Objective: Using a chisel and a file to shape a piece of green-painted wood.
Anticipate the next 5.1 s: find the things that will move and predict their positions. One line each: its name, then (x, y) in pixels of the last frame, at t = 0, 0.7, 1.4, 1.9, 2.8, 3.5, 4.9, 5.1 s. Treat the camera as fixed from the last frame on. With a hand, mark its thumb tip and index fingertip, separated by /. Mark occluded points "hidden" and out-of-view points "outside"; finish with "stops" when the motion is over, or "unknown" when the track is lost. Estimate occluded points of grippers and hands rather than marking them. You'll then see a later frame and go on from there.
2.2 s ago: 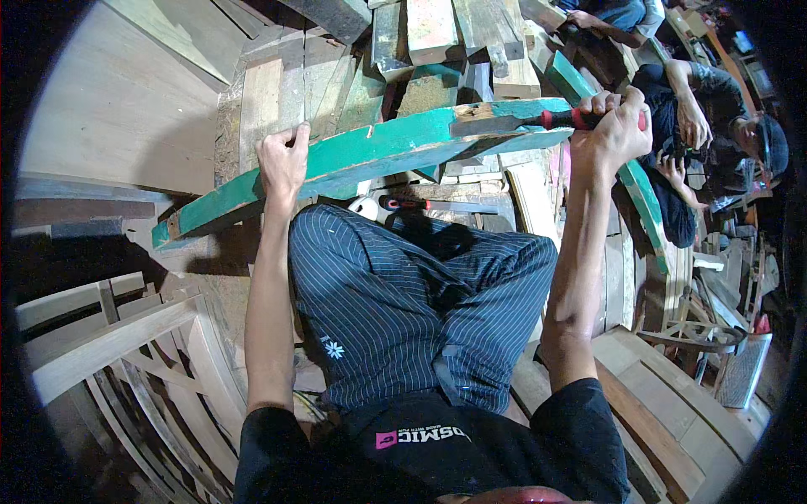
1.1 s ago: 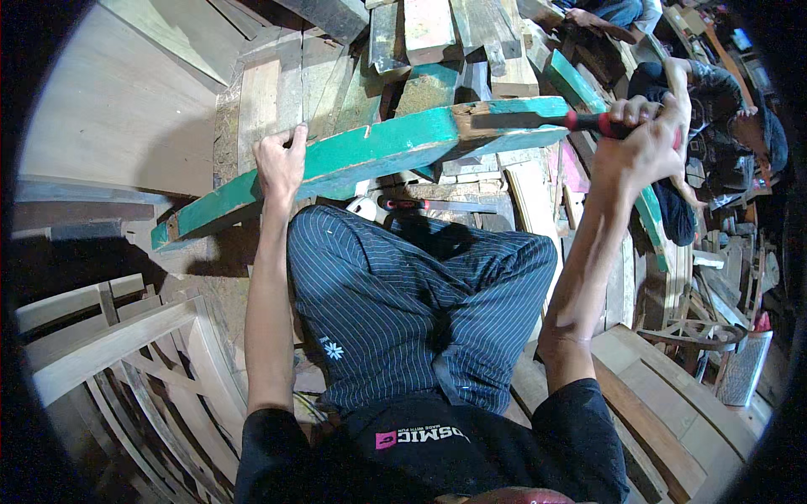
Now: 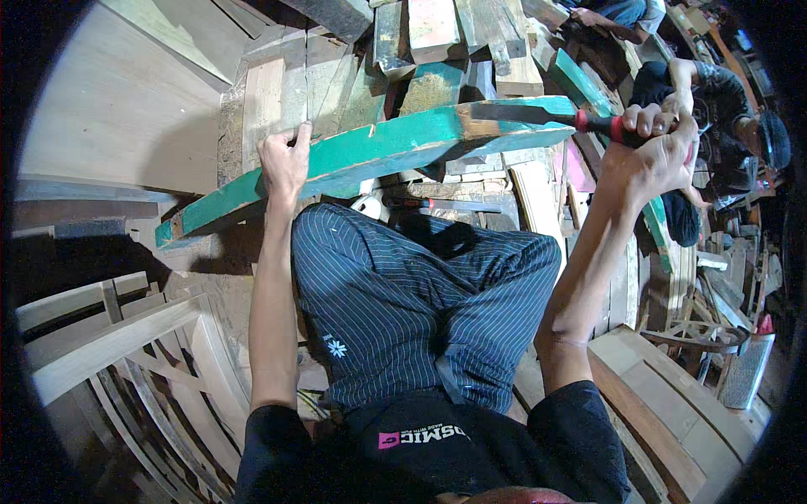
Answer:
wide chisel with red and black handle: (580, 121) (575, 126) (533, 126) (569, 138) (542, 148) (563, 130) (554, 126) (562, 130)
right hand: (683, 108)/(672, 125) (673, 107)/(661, 125) (631, 89)/(620, 105) (667, 111)/(655, 131) (637, 129)/(623, 149) (656, 110)/(643, 134) (645, 90)/(633, 102) (662, 102)/(648, 121)

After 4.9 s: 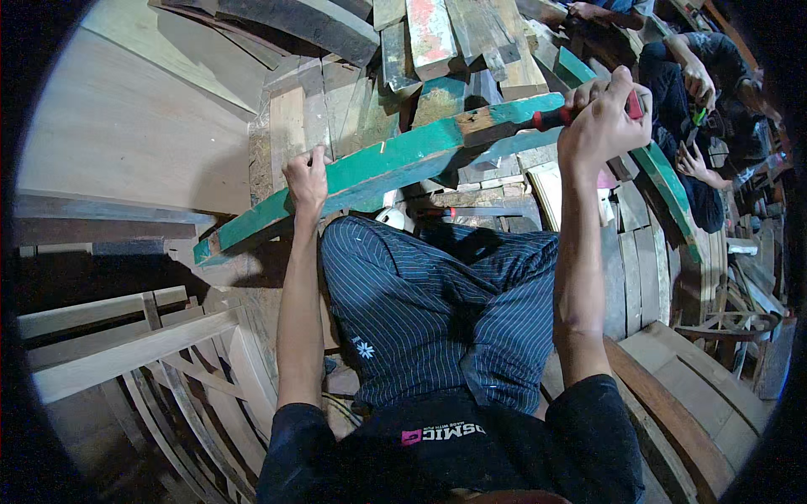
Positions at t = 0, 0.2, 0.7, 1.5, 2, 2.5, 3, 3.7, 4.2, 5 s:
wide chisel with red and black handle: (540, 121) (547, 123) (570, 118) (509, 128) (539, 126) (539, 128) (545, 135) (521, 206) (491, 246) (536, 194)
right hand: (621, 68)/(611, 82) (639, 76)/(628, 98) (657, 84)/(651, 110) (583, 86)/(574, 108) (620, 87)/(615, 105) (615, 81)/(613, 101) (613, 96)/(602, 119) (565, 235)/(576, 226) (501, 257)/(517, 226) (514, 226)/(522, 216)

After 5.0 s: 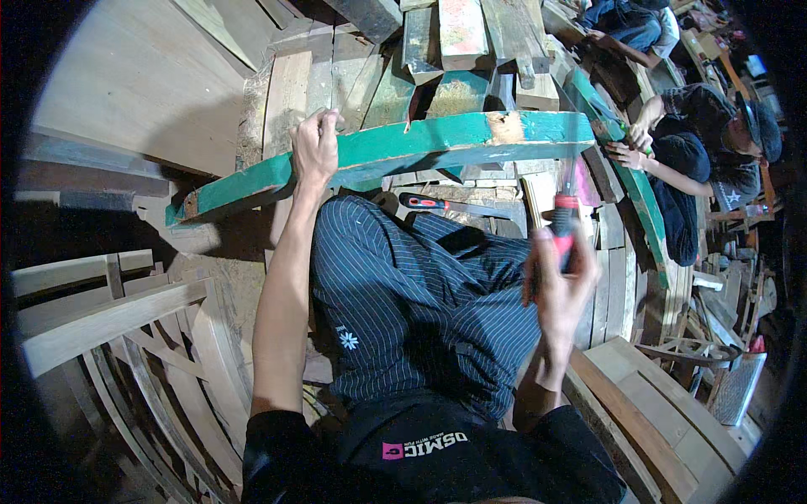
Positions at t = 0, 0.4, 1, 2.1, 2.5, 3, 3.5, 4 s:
wide chisel with red and black handle: (565, 208) (490, 204) (472, 217) (448, 237) stops
left hand: (333, 111)/(339, 121) (329, 112)/(338, 121) (318, 113)/(326, 123) (438, 234)/(434, 231) (447, 231)/(441, 225) (434, 209)/(431, 204) stops
right hand: (541, 233)/(546, 225) (480, 227)/(486, 224) (466, 237)/(471, 225) (435, 250)/(437, 252) (439, 248)/(438, 253) stops

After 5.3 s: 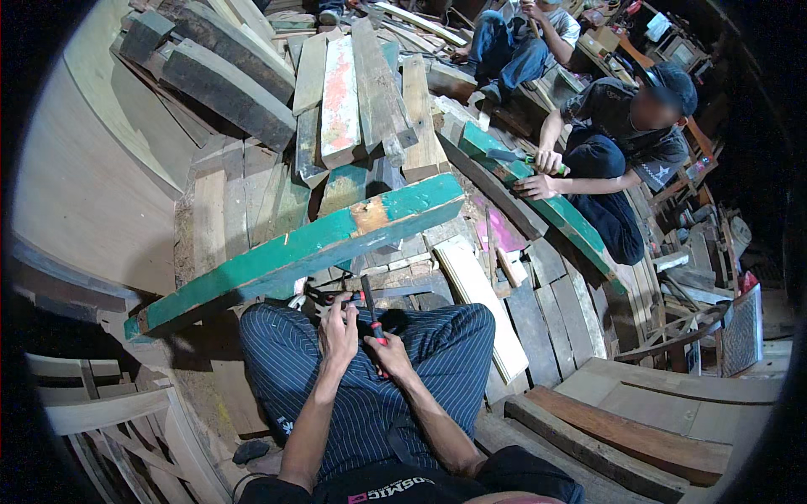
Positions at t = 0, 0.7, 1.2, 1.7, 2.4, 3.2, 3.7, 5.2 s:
wide chisel with red and black handle: (376, 325) (374, 325) (374, 322) (371, 321) (372, 323) (430, 293) (438, 292) (409, 278)
left hand: (350, 304)/(349, 295) (349, 306)/(348, 298) (350, 302)/(350, 297) (353, 304)/(348, 295) (353, 306)/(348, 295) (243, 241)/(243, 234) (261, 245)/(254, 248) (257, 241)/(250, 246)
right hand: (367, 336)/(372, 345) (364, 333)/(368, 345) (367, 327)/(368, 342) (364, 331)/(367, 341) (366, 334)/(369, 343) (453, 327)/(442, 287) (461, 318)/(447, 288) (431, 306)/(418, 276)

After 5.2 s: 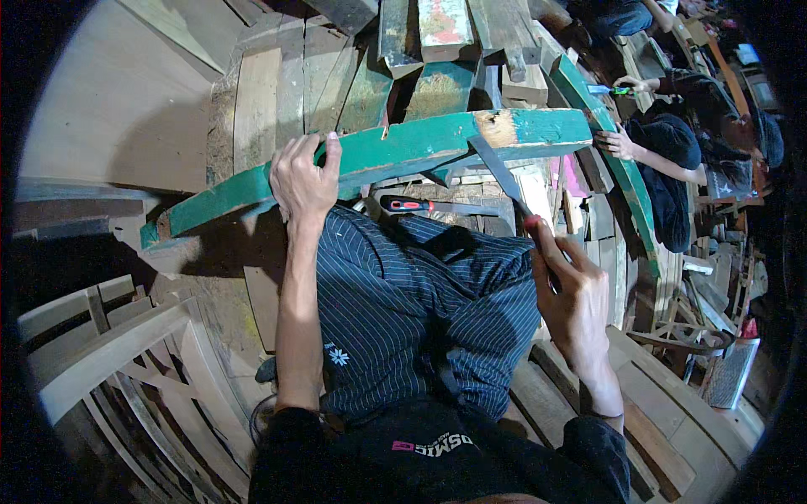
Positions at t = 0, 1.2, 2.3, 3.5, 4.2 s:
wide chisel with red and black handle: (528, 218) (524, 252) (436, 336) (538, 218) (534, 215)
flat file with red and black handle: (444, 207) (444, 207) (434, 211) (597, 290) (629, 287)
left hand: (334, 135)/(319, 139) (549, 276)/(549, 266) (469, 359)/(477, 353) (572, 253)/(580, 242) (574, 255)/(576, 243)
right hand: (543, 255)/(540, 220) (547, 306)/(572, 279) (396, 214)/(394, 197) (648, 300)/(641, 296) (670, 284)/(690, 273)

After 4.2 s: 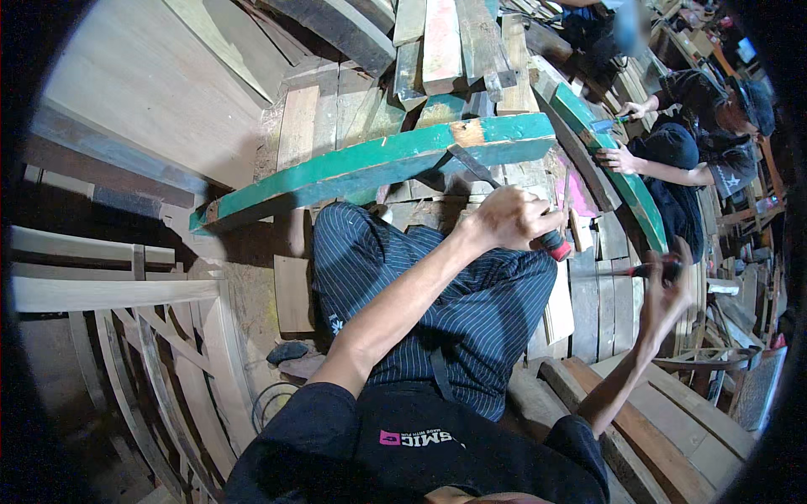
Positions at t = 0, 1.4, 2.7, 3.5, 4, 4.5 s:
wide chisel with red and black handle: (507, 198) (503, 209) (504, 197) (507, 183) stops
flat file with red and black handle: (618, 272) (545, 278) (539, 303) (522, 298) (560, 297) (555, 287)
left hand: (549, 234)/(548, 220) (537, 243)/(535, 230) (540, 230)/(536, 208) (545, 211)/(535, 195) (556, 217)/(548, 193) (543, 204)/(544, 191)
right hand: (659, 261)/(680, 247) (515, 293)/(517, 275) (513, 301)/(518, 289) (515, 290)/(522, 283) (520, 294)/(528, 280) (524, 293)/(534, 278)

